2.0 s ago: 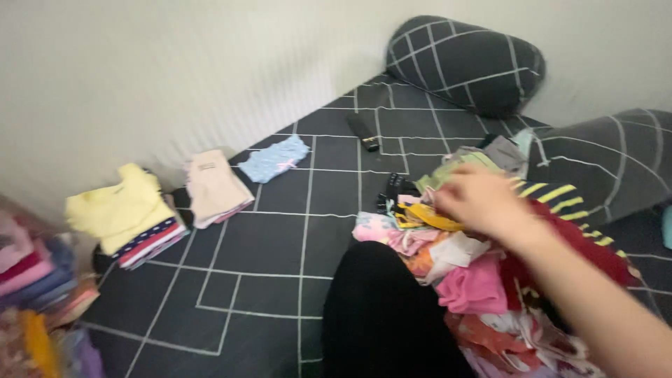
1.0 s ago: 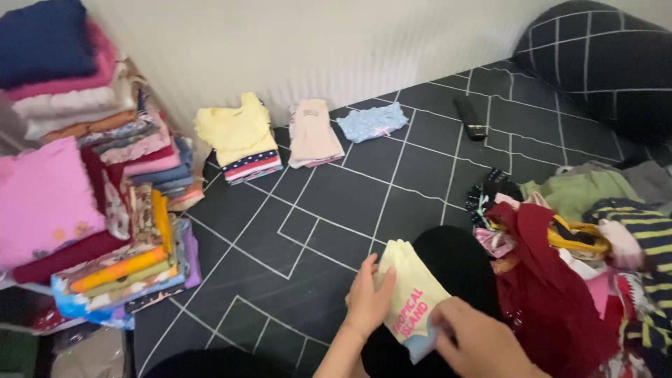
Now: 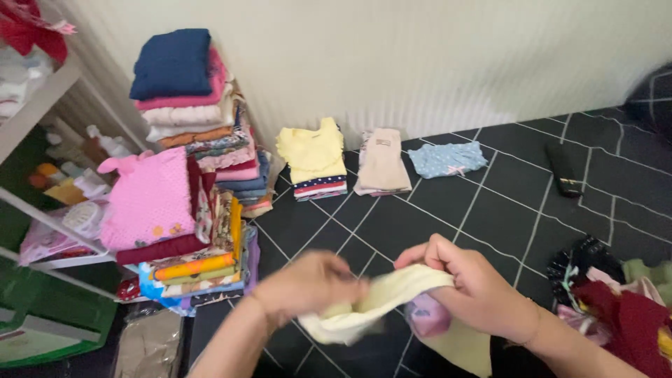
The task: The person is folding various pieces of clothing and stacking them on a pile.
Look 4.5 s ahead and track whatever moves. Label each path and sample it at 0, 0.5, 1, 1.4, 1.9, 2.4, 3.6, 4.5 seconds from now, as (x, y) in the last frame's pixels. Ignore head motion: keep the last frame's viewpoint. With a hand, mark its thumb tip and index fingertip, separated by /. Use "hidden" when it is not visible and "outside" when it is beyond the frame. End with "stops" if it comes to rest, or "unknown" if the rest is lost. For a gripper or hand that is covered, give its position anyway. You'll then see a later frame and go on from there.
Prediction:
pale yellow Tropical Island shirt: (404, 294) (348, 246) (348, 262) (346, 192) (358, 206) (368, 272) (372, 273) (361, 282)
left hand: (363, 289)/(350, 278) (293, 209)/(293, 181) (283, 187)/(276, 155) (274, 121)/(261, 98) (269, 251)/(270, 231) (297, 341)/(305, 335) (307, 255)/(291, 247) (303, 285)/(274, 290)
right hand: (430, 287)/(438, 274) (440, 334)/(409, 299) (434, 264)/(443, 277) (413, 199)/(419, 176) (453, 219)/(459, 214) (465, 299)/(462, 299) (426, 231)/(414, 214) (351, 329)/(343, 272)

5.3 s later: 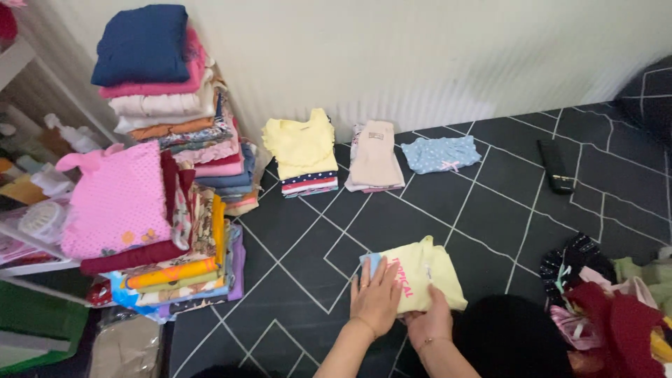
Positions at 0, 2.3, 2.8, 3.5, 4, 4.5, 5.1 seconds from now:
pale yellow Tropical Island shirt: (415, 275) (298, 136) stops
pink gingham top: hidden (615, 338) (615, 338) (498, 292) (375, 330) (398, 318) (365, 281)
dark red garment: (620, 328) outside outside hidden hidden hidden hidden
right hand: (435, 288)/(426, 281) outside outside (563, 262)/(544, 238) (394, 327)/(401, 287) (429, 247)/(403, 247) (445, 247)/(437, 228)

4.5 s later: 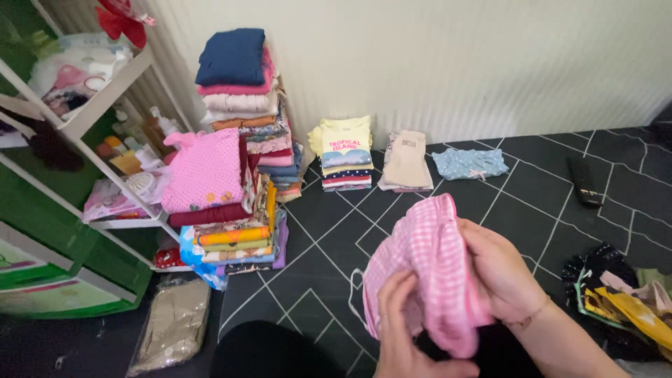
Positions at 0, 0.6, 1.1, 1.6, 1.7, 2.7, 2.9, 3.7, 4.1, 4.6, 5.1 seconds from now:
pink gingham top: (428, 273) (402, 243) (361, 143) (392, 286) (391, 285) (404, 205) (427, 170) (418, 237) (389, 247) (392, 258) (391, 250)
left hand: (458, 334)/(406, 275) (319, 176)/(327, 171) (280, 148)/(281, 132) (331, 344)/(337, 324) (345, 284)/(339, 281) (363, 156)/(360, 150) (394, 119)/(392, 112) (336, 217)/(341, 217) (340, 241)/(339, 227) (343, 239)/(337, 229) (344, 236)/(337, 224)
right hand: (458, 223)/(435, 222) (472, 222)/(466, 210) (482, 129)/(481, 115) (470, 321)/(456, 315) (434, 269)/(432, 271) (454, 149)/(452, 139) (488, 121)/(488, 113) (356, 272)/(358, 263) (359, 261)/(354, 248) (421, 201)/(430, 206) (411, 191)/(422, 188)

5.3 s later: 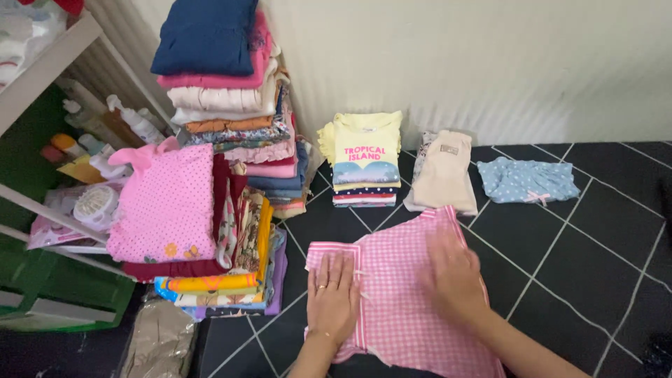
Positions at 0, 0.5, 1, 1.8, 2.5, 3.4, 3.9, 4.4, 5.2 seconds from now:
pink gingham top: (404, 294) (408, 305) (402, 283) (396, 283) (396, 293) (396, 303) (397, 301) (401, 306) (438, 300)
left hand: (356, 284)/(347, 257) outside/(326, 350) (316, 313)/(313, 303) (344, 331)/(336, 295) (318, 269)/(314, 256) (321, 274)/(299, 269) (312, 278)/(293, 281) (334, 313)/(325, 308) (433, 327)/(424, 289)
right hand: (423, 269)/(434, 235) outside/(469, 362) (479, 287)/(477, 287) (447, 307)/(446, 274) (432, 242)/(423, 232) (407, 312)/(414, 272) (361, 322)/(391, 268) (329, 330)/(338, 282) (474, 307)/(458, 297)

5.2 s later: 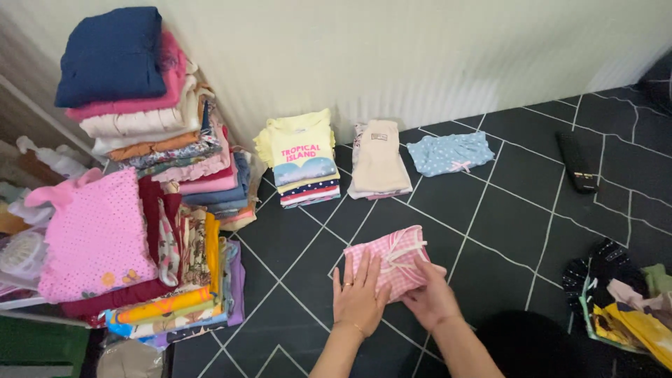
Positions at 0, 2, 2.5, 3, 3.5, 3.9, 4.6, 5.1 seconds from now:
pink gingham top: (391, 262) hidden (299, 141) stops
white top with orange floral sleeves: hidden outside outside outside outside outside (487, 201) (405, 243)
right hand: (423, 261)/(410, 256) (460, 310)/(457, 300) outside outside outside (586, 377)/(552, 352) (613, 123)/(585, 123) (384, 312)/(375, 304)

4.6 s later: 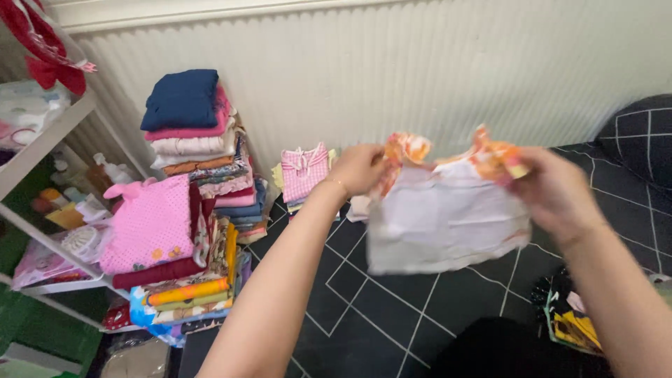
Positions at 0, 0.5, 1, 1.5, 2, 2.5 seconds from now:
white top with orange floral sleeves: (446, 210) (389, 255) (341, 293) (340, 294) (345, 304) (340, 303)
left hand: (389, 164)/(385, 162) (315, 229)/(325, 229) (269, 282)/(262, 264) (281, 325)/(254, 306) (282, 295)/(263, 281) (261, 298)/(245, 285)
right hand: (524, 153)/(507, 154) (367, 306)/(361, 299) (346, 325)/(353, 313) (406, 310)/(421, 308) (382, 275)/(376, 272) (389, 275)/(385, 276)

